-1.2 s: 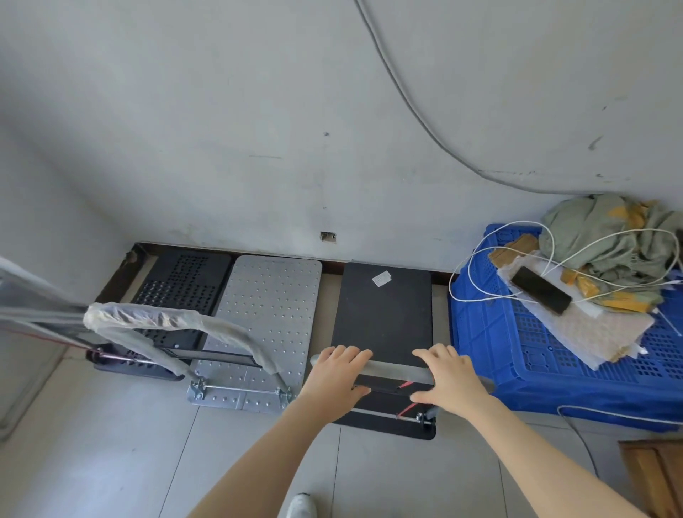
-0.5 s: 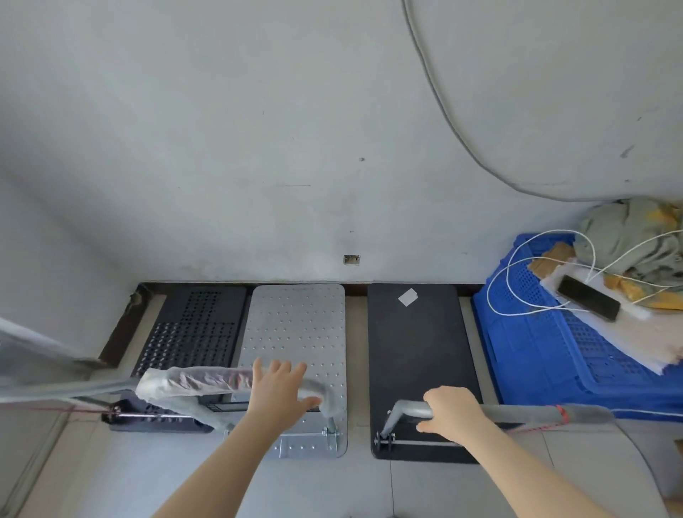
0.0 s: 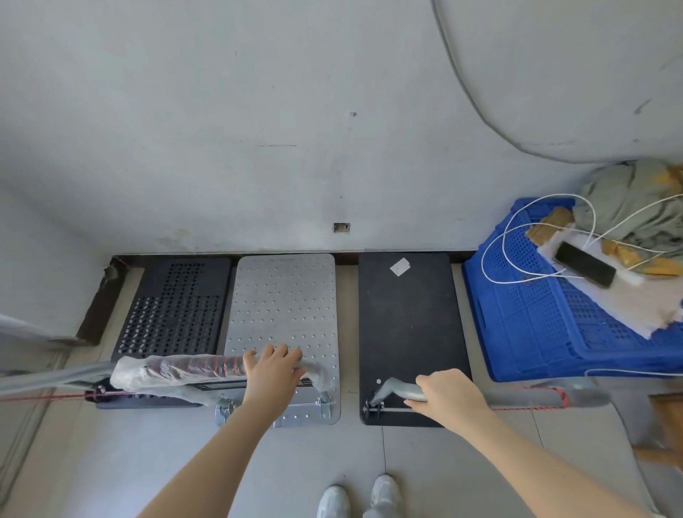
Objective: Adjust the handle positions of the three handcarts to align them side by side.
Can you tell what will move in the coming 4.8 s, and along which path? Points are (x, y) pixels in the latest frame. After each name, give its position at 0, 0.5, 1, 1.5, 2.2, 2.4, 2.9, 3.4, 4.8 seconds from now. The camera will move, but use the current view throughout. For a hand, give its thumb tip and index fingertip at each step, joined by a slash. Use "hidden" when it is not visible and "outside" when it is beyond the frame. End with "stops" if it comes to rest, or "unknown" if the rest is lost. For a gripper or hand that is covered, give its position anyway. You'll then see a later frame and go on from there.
black solid-deck handcart with white sticker: (412, 333) (412, 337) (397, 338) (395, 331) stops
left hand: (302, 372)/(298, 363) (288, 390)/(290, 378) (288, 392)/(289, 381) (291, 403)/(290, 386) (300, 379)/(299, 366) (307, 369)/(304, 346) (240, 387)/(234, 350) outside (46, 369)/(41, 370)
right hand: (407, 393)/(423, 385) (407, 411)/(422, 399) (396, 433)/(418, 421) (380, 394)/(397, 390) (381, 391)/(396, 383) (376, 401)/(395, 383) (341, 379)/(354, 342) (75, 463)/(109, 401) (117, 367)/(140, 356)

